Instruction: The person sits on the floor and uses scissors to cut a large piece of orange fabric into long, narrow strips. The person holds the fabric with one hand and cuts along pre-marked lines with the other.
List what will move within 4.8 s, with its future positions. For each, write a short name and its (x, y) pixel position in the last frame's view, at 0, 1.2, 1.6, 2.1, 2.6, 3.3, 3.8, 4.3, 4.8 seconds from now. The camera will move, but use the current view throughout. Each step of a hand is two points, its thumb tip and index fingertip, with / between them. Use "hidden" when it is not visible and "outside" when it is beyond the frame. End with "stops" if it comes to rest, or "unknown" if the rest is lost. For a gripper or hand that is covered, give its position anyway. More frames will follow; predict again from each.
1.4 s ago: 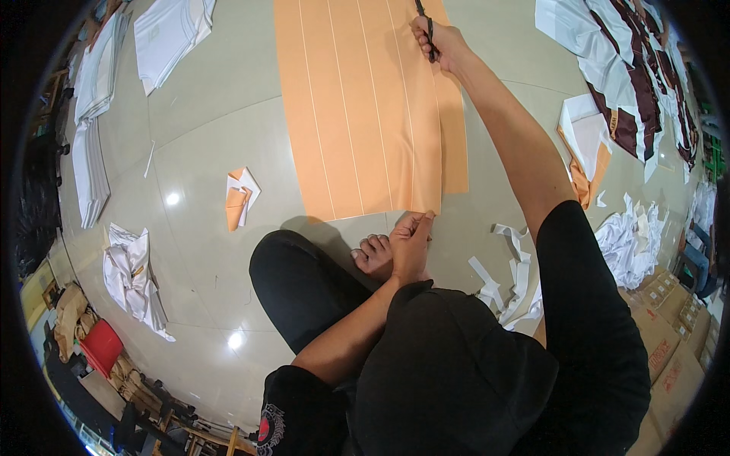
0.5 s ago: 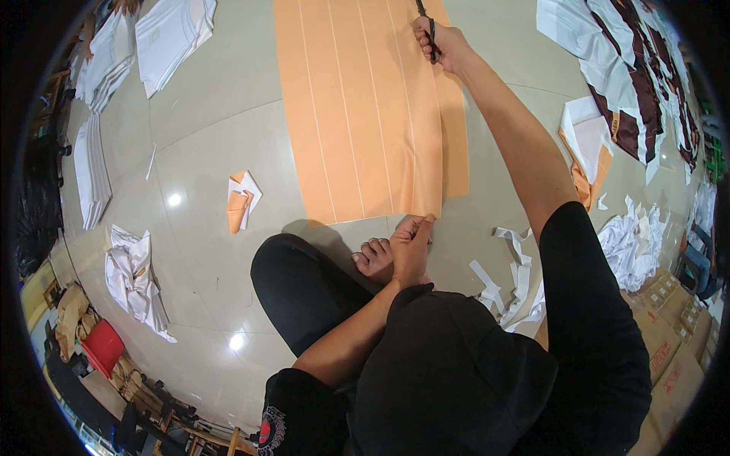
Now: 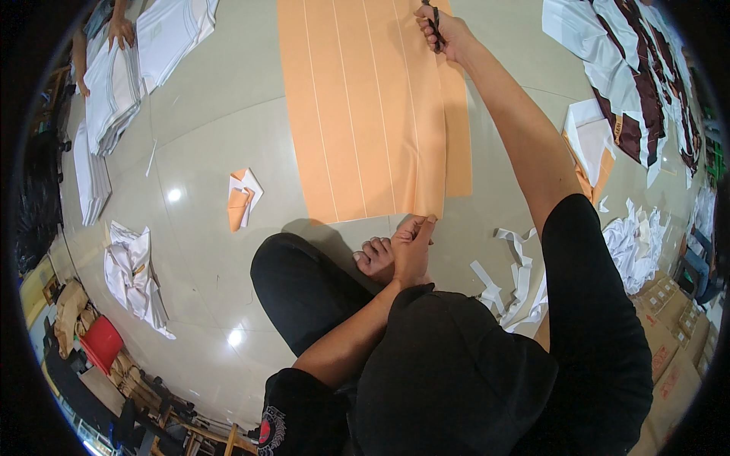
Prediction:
right hand: (415, 14)/(423, 23) (412, 14)/(419, 22) (412, 15)/(419, 22) (412, 14)/(419, 21) (414, 12)/(422, 19) (413, 6)/(419, 15) (413, 4)/(419, 14) (415, 2)/(420, 13) outside/(418, 9)

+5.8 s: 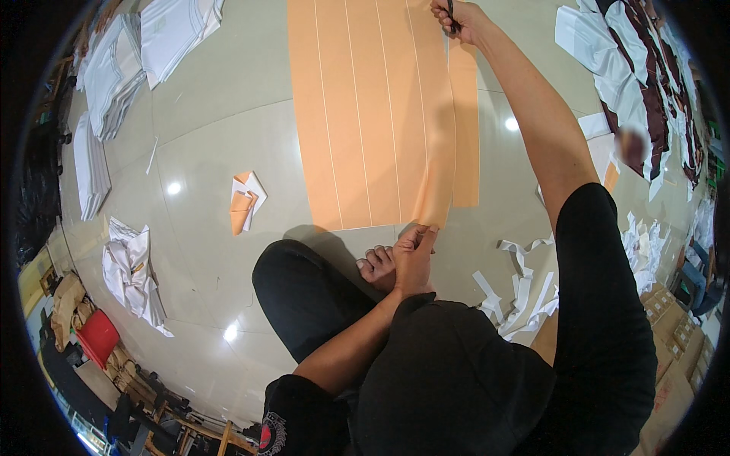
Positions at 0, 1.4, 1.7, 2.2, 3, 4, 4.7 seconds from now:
black scissors: (449, 11) (460, 188) (489, 177) (509, 221) (499, 230) outside (453, 27)
large orange fabric sheet with white lines: (378, 101) (424, 113) (424, 113) (424, 113) (420, 104) (366, 67) (420, 29)
narrow orange fabric strip: (467, 136) (486, 178) (396, 177) (264, 175) (259, 200) stops
left hand: (434, 227)/(436, 235) (451, 215)/(460, 191) (347, 166)/(348, 148) (244, 195)/(218, 180) (377, 147)/(360, 104) (405, 184)/(399, 133) (414, 187)/(409, 137)
right hand: outside/(433, 10) (448, 209)/(446, 210) (469, 196)/(466, 202) (501, 240)/(513, 240) (488, 251)/(505, 249) outside (446, 51)/(471, 45)

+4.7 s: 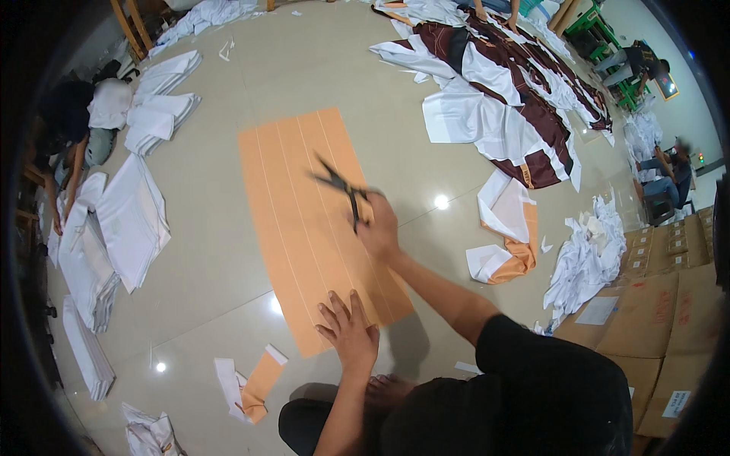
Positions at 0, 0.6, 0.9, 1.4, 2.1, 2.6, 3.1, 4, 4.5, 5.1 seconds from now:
black scissors: (346, 188) (383, 288) (385, 278) (413, 271) (439, 331) (426, 346) (417, 340) stops
large orange fabric sheet with white lines: (321, 222) (352, 237) (330, 263) (343, 264) (362, 263) (370, 267) (368, 268) stops
left hand: (374, 329)/(352, 295) (370, 324)/(347, 306) (379, 316)/(385, 315) (385, 303)/(390, 305) (390, 311)/(392, 316) (392, 315)/(393, 319) stops
right hand: (349, 213)/(365, 196) (401, 308)/(407, 288) (394, 290)/(400, 290) (403, 292)/(407, 285) (441, 349)/(445, 357) (428, 363)/(433, 372) (417, 356)/(425, 366) stops

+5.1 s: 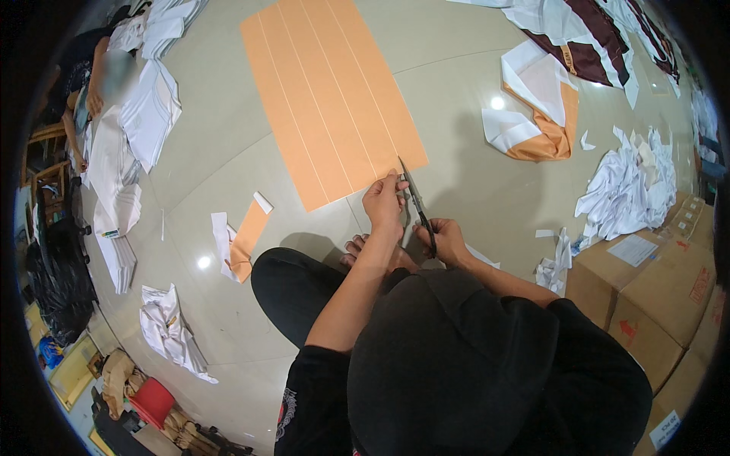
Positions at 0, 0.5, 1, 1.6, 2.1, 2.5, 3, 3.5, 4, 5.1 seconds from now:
black scissors: (417, 204) (414, 189) (414, 185) (414, 187) (410, 177) (408, 171) (408, 172) (409, 174) (405, 165) (403, 158)
right hand: (415, 226)/(421, 238) (413, 211)/(420, 223) (411, 209)/(420, 218) (413, 212)/(422, 221) (408, 199)/(418, 210) (406, 193)/(417, 204) (405, 191)/(417, 205) (405, 193)/(416, 206) (402, 180)/(411, 197) (399, 172)/(406, 187)

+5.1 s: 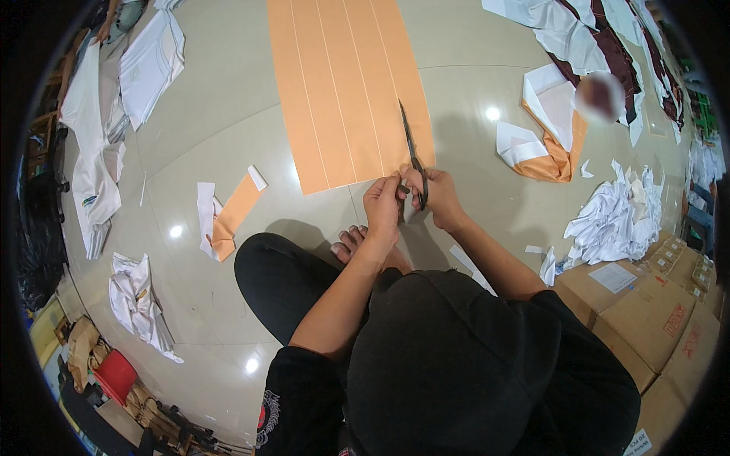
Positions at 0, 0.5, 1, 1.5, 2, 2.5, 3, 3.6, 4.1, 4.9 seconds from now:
black scissors: (412, 154) (408, 136) (409, 139) (409, 139) (406, 122) (406, 124) (404, 118) (403, 110) (402, 110) (398, 96)
right hand: (407, 168)/(410, 184) (402, 149)/(408, 168) (400, 151)/(408, 171) (401, 152)/(408, 170) (400, 134)/(406, 153) (397, 137)/(406, 153) (397, 130)/(405, 148) (393, 122)/(401, 137) (394, 122)/(401, 137) (389, 109)/(398, 122)

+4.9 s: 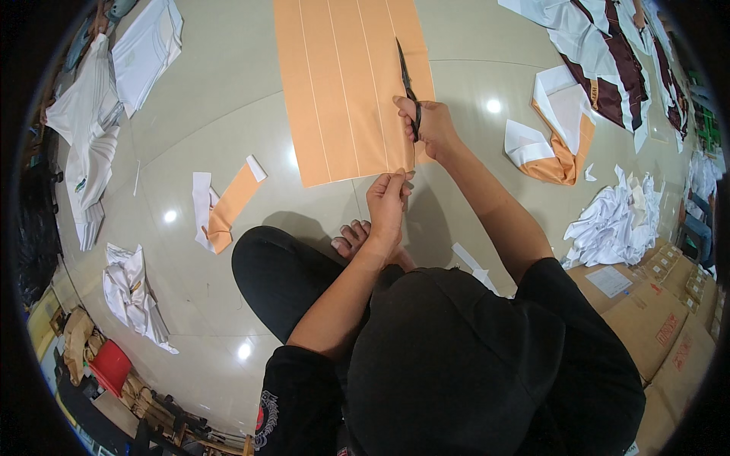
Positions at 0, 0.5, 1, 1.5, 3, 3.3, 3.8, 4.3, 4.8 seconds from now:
black scissors: (407, 88) (407, 77) (406, 72) (405, 73) (400, 42) (399, 43) (400, 44) (400, 44) (399, 36)
right hand: (397, 100)/(405, 114) (395, 88)/(404, 103) (394, 82)/(403, 96) (394, 82)/(403, 97) (388, 51)/(398, 66) (387, 52)/(397, 66) (389, 53)/(400, 67) (389, 55)/(397, 68) (388, 44)/(397, 60)

